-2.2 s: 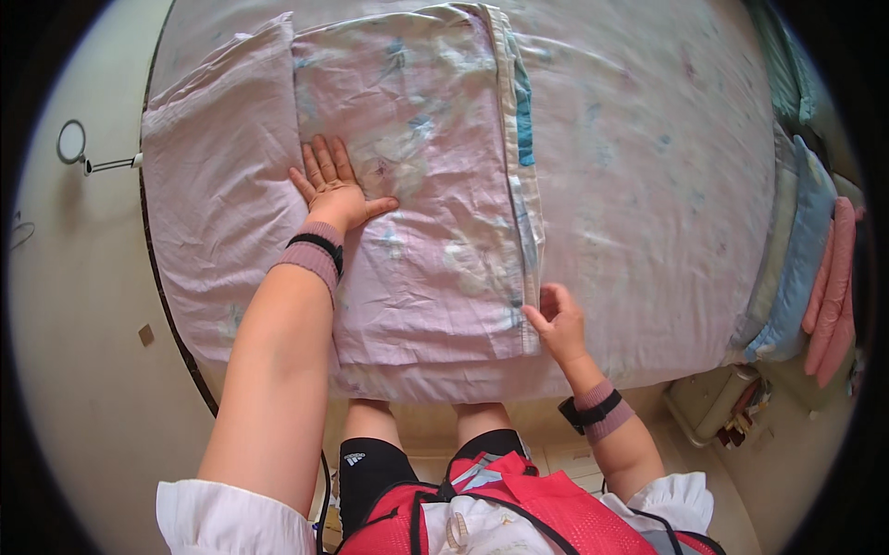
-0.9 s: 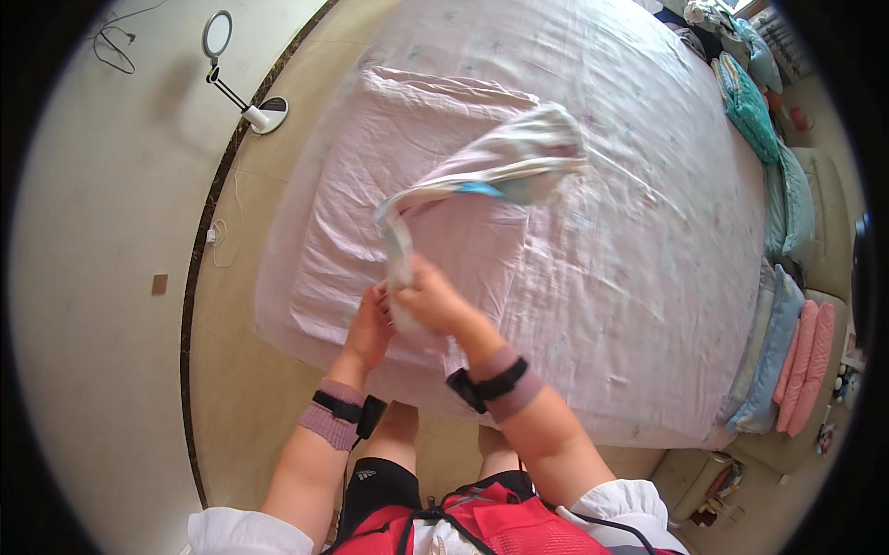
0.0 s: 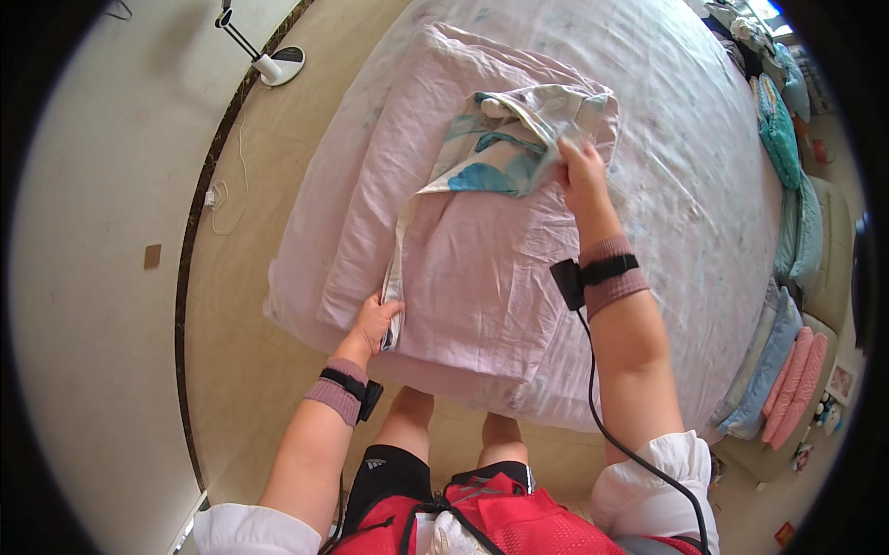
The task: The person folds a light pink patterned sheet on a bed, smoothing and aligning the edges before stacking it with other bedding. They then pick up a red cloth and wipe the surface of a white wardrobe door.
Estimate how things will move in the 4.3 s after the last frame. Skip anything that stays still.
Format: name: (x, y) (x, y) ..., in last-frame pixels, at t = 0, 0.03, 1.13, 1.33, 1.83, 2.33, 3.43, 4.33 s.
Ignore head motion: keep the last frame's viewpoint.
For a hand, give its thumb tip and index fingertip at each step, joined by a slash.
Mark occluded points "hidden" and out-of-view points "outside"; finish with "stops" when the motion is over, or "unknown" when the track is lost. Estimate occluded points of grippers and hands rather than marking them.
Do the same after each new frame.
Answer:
light pink patterned sheet: (465, 222) (456, 225) (470, 210) (466, 206) (464, 218) (461, 223) (456, 209) (472, 178)
left hand: (401, 303)/(405, 295) (397, 303)/(403, 297) (369, 266)/(373, 287) (368, 263)/(370, 287) (373, 253)/(373, 277) (381, 260)/(382, 284) (372, 260)/(376, 283) (503, 82)/(506, 70)
right hand: (556, 142)/(567, 135) (546, 132)/(555, 121) (475, 312)/(511, 276) unknown

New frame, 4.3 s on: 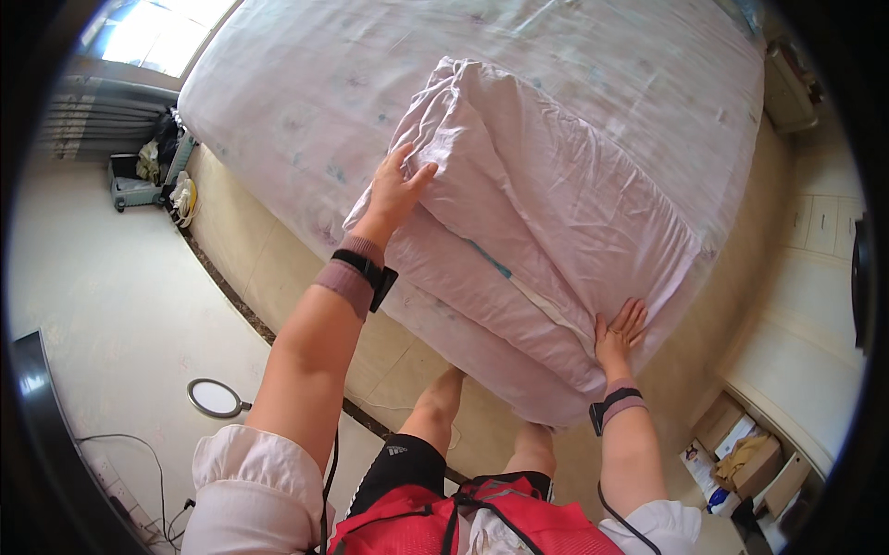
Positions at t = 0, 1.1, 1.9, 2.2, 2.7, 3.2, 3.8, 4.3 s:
light pink patterned sheet: (521, 222) (534, 222) (544, 222) (543, 227) (543, 233) (540, 219) (525, 205) (530, 208)
left hand: (431, 168)/(412, 157) (416, 183)/(406, 169) (478, 214)/(472, 141) (473, 218)/(468, 145) unknown
right hand: (599, 317)/(634, 299) (577, 326)/(618, 310) (609, 272)/(649, 259) (606, 274)/(648, 260) (605, 277)/(645, 261) (615, 280)/(653, 264) (580, 255)/(628, 274) (581, 257)/(628, 276)

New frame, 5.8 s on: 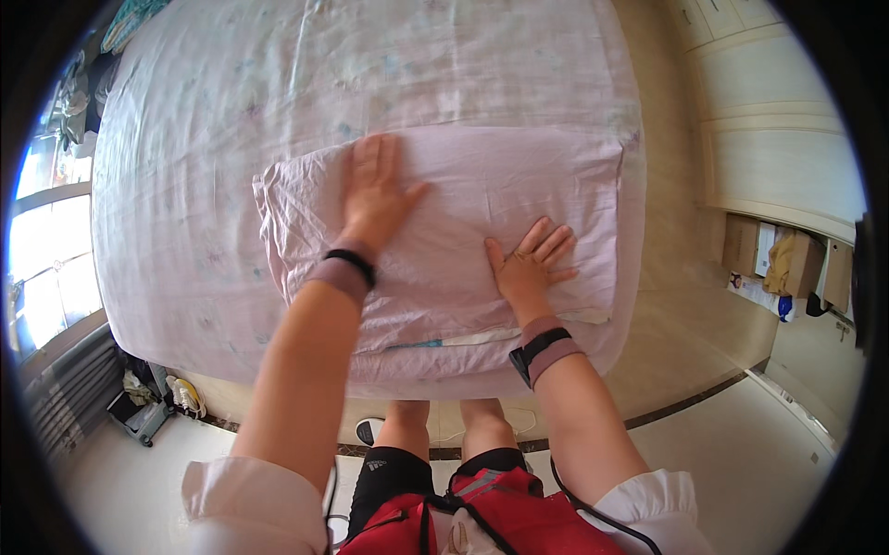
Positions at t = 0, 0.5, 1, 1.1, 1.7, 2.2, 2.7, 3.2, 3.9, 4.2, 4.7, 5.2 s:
left hand: (428, 185)/(398, 136) (361, 193)/(327, 152) (362, 202)/(331, 159) (367, 201)/(336, 158) (363, 190)/(329, 151) (407, 189)/(387, 139) (333, 203)/(300, 163) (329, 203)/(300, 162) (372, 190)/(345, 141) (344, 202)/(319, 157) (351, 208)/(325, 163) (354, 178)/(325, 143)
right hand: (487, 242)/(548, 220) (478, 244)/(527, 212) (513, 169)/(538, 127) (555, 167)/(587, 135) unknown

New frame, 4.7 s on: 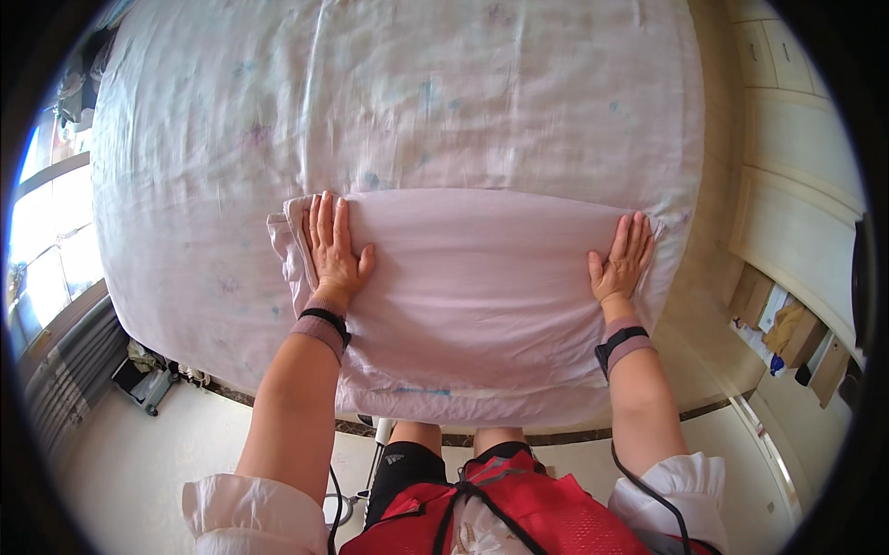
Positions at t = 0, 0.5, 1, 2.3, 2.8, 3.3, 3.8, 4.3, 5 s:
left hand: (369, 244)/(342, 197) (374, 215)/(342, 176) (377, 236)/(351, 188) (461, 250)/(457, 203) (369, 243)/(334, 194) (372, 246)/(339, 197) (447, 227)/(428, 183) (375, 240)/(341, 192) (376, 237)/(347, 189)
right hand: (589, 249)/(626, 213) (563, 227)/(608, 198) (561, 232)/(592, 193) (418, 257)/(442, 199) (585, 239)/(626, 204) (590, 243)/(629, 208) (471, 243)/(512, 194) (591, 242)/(630, 209) (596, 240)/(634, 209)

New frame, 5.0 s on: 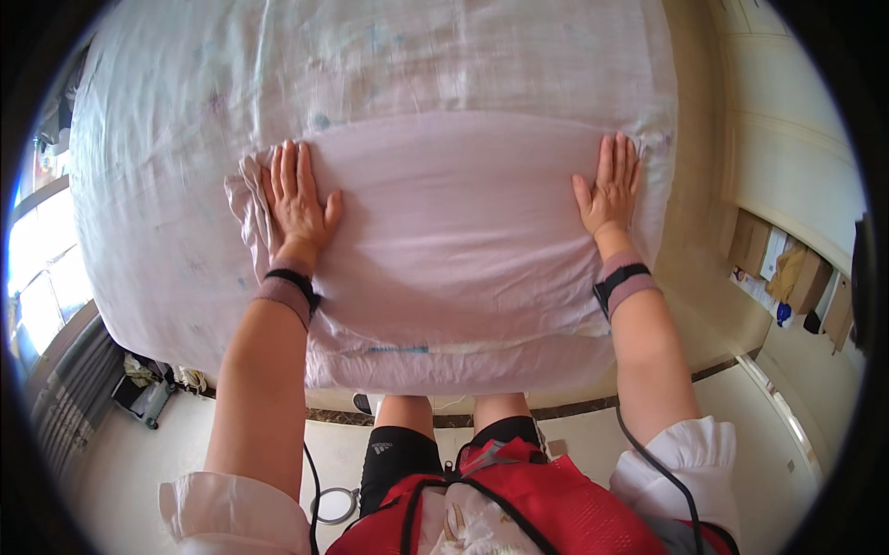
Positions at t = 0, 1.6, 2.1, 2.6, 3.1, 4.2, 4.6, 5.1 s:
light pink patterned sheet: (447, 243) (447, 243) (447, 243) (457, 249) (467, 255) (367, 255) (357, 251) (373, 242)
left hand: (335, 191)/(301, 143) (405, 291)/(375, 259) (393, 310)/(354, 277) (417, 315)/(373, 274) (481, 289)/(446, 245) (291, 318)/(331, 303) (321, 352)/(330, 310) (321, 350)/(329, 318)
right hand: (571, 173)/(606, 135) (480, 279)/(507, 242) (560, 291)/(598, 260) (606, 270)/(607, 261) (612, 294)/(603, 276) (309, 317)/(303, 257) (306, 310)/(300, 258) (328, 309)/(324, 272)

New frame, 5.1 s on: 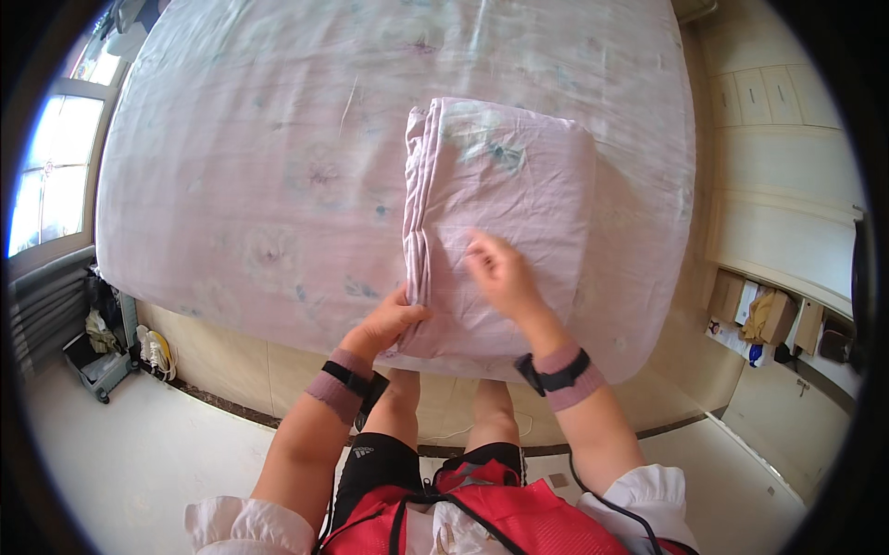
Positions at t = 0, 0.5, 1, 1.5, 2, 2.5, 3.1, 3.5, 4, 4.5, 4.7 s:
light pink patterned sheet: (497, 225) (492, 233) (494, 233) (497, 228) (497, 228) (497, 228) (497, 228) (497, 226) (512, 241) (593, 342) (628, 383)
left hand: (432, 310)/(438, 284) (437, 220)/(422, 177) (472, 126)/(445, 106) (472, 194)/(473, 125) (469, 207)/(454, 141) (471, 190)/(463, 122) (455, 320)/(446, 260) (429, 315)/(384, 273) (430, 319)/(419, 307) (500, 362)/(498, 355) (576, 371)/(569, 358)
right hand: (472, 261)/(475, 227) (527, 240)/(553, 198) (520, 245)/(545, 201) (518, 184)/(545, 135) (515, 196)/(537, 146) (519, 180)/(541, 135) (488, 324)/(514, 277) (517, 329)/(552, 294) (538, 327)/(525, 312) (617, 362)/(602, 355) (640, 380)/(624, 371)

